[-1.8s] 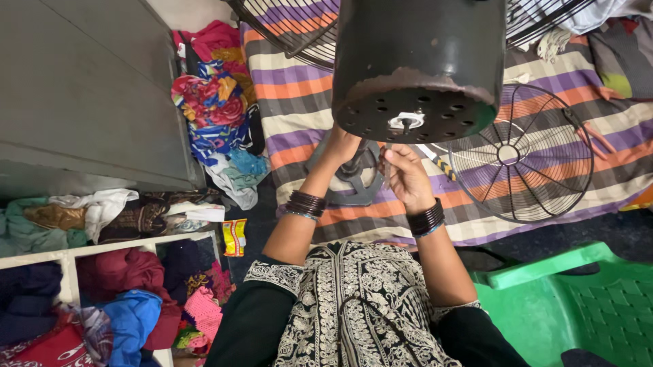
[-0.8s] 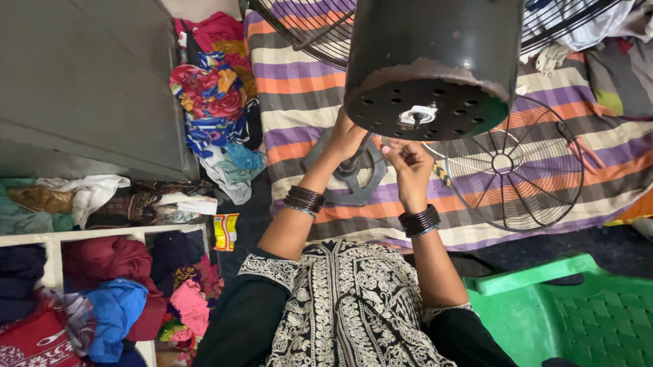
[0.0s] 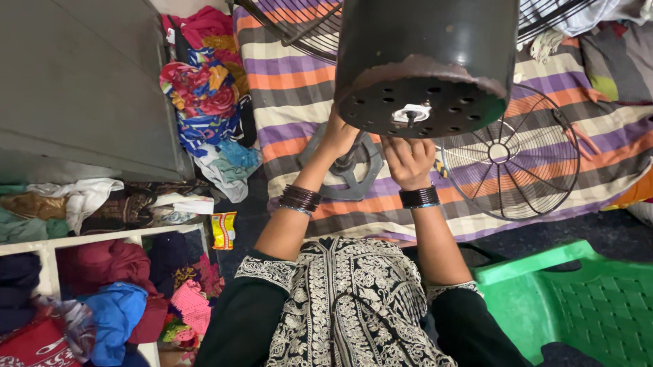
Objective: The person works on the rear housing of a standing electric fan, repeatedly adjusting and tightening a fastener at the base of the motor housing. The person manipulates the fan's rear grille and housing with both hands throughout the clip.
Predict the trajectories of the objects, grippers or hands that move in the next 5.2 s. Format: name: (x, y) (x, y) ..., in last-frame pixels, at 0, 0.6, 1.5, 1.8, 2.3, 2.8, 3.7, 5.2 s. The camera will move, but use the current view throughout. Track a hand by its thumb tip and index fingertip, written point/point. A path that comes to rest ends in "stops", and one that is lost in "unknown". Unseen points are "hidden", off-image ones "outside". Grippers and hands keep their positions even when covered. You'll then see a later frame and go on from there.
black pedestal fan: (423, 63) (418, 69) (411, 75) (412, 72) (423, 67) (441, 59) (440, 67) (425, 77)
right hand: (386, 134)/(386, 133) (388, 136)/(387, 136) (386, 133)/(386, 130) (381, 140)/(384, 135) (370, 139)/(369, 134) (379, 138)/(374, 134) (385, 131)/(386, 127) (369, 144)/(370, 143)

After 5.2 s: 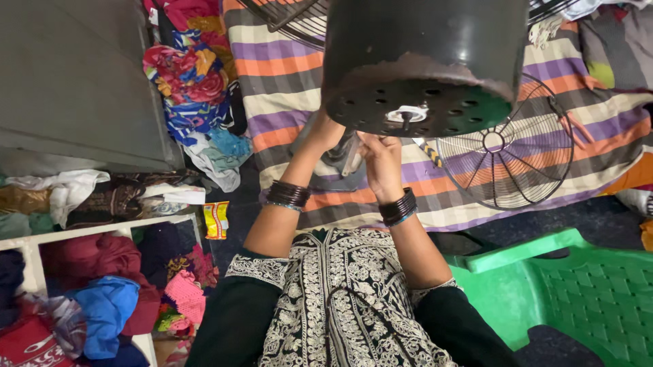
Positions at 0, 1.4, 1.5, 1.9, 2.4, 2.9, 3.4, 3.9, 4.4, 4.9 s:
black pedestal fan: (422, 61) (422, 63) (420, 65) (418, 65) (424, 65) (436, 61) (436, 61) (434, 61) (435, 59) (441, 66)
small metal wrench: (351, 155) hidden hidden hidden hidden hidden hidden hidden hidden (366, 158)
right hand: (363, 132)/(364, 131) (377, 126)/(374, 124) (376, 127)/(373, 126) (376, 130)/(376, 126) (379, 126)/(378, 120) (380, 124)/(379, 115) (379, 128)/(378, 119) (382, 123)/(380, 117) (370, 128)/(373, 124) (377, 126)/(376, 120)

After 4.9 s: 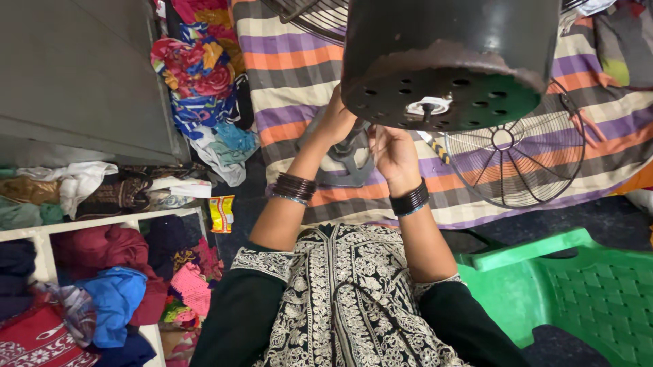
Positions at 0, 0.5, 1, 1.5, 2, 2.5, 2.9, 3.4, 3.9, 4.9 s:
black pedestal fan: (449, 57) (424, 55) (420, 51) (428, 46) (438, 46) (442, 47) (432, 53) (430, 51) (436, 51) (426, 48)
small metal wrench: (371, 151) hidden hidden hidden (358, 141) hidden hidden hidden hidden (373, 147)
left hand: (368, 97)/(375, 83) (357, 95)/(361, 82) (356, 95)/(361, 82) (361, 89)/(367, 74) (363, 92)/(369, 78) (364, 94)/(371, 83) (361, 93)/(366, 79) stops

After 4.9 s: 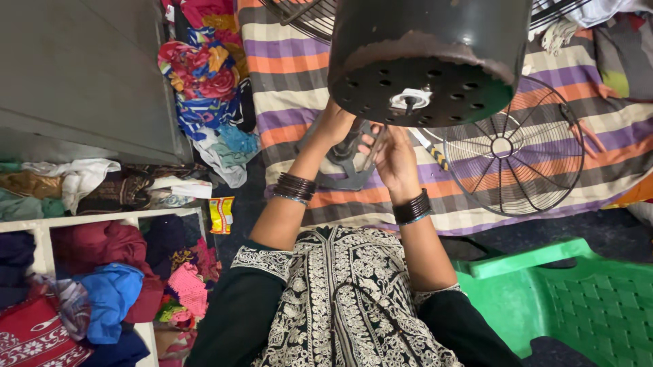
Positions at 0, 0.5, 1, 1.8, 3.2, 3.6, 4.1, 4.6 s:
black pedestal fan: (426, 54) (431, 52) (430, 54) (429, 54) (428, 57) (436, 52) stops
right hand: (392, 122)/(382, 121) (388, 125)/(390, 124) (381, 124)/(384, 119) (385, 126)/(382, 117) (375, 130)/(378, 125) (383, 125)/(384, 118) (382, 125)/(383, 117) (388, 126)/(382, 118)

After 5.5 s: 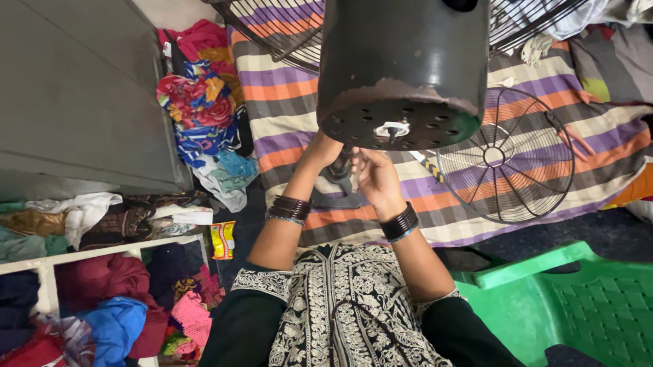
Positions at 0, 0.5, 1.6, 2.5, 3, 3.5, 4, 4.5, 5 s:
black pedestal fan: (403, 73) (417, 66) (422, 74) (430, 64) (438, 57) (433, 61) (415, 59) (431, 71) (435, 110)
left hand: (353, 121)/(358, 124) (359, 117)/(366, 106) (355, 116)/(359, 98) (381, 88)/(375, 60) (383, 87)/(375, 77) (375, 88)/(362, 70) (369, 82)/(366, 65) (379, 86)/(376, 82) (376, 119)/(372, 110)
right hand: (365, 147)/(360, 144) (380, 147)/(381, 142) (376, 142)/(375, 138) (371, 147)/(373, 145) (366, 142)/(371, 138) (361, 139)/(365, 142) (360, 142)/(362, 146) (367, 154)/(368, 154) (362, 153)/(359, 154)

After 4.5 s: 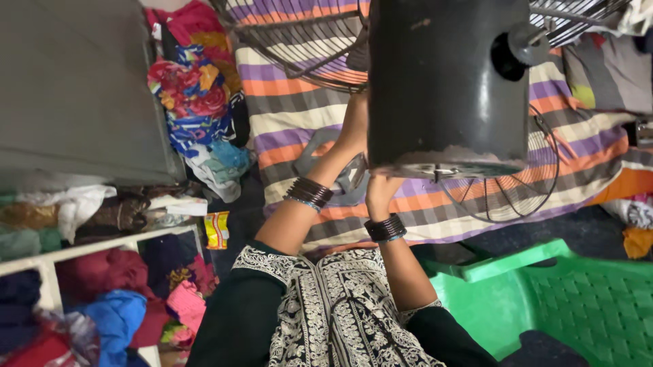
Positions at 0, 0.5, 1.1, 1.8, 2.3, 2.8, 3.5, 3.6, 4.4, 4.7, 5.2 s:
black pedestal fan: (447, 90) (449, 127) (424, 124) (392, 108) (396, 112) (409, 124) (406, 114) (408, 114) (412, 107) (412, 104) (417, 103)
left hand: (394, 101)/(391, 97) (390, 133)/(385, 123) (378, 135)/(370, 135) (367, 152)/(372, 136) (368, 148)/(374, 135) (378, 140)/(382, 116) (374, 148)/(377, 122) (375, 147)/(372, 111) (384, 131)/(381, 111) (383, 131)/(380, 112) (379, 125)/(370, 121)
right hand: (377, 163)/(377, 163) (371, 161)/(368, 163) (364, 180)/(377, 173) (374, 181)/(372, 181) (368, 179)/(371, 179) (365, 176)/(367, 170) (364, 173)/(363, 177) (364, 176)/(370, 175) (363, 169)/(366, 170) (366, 165)/(367, 164) (367, 165)/(366, 161)

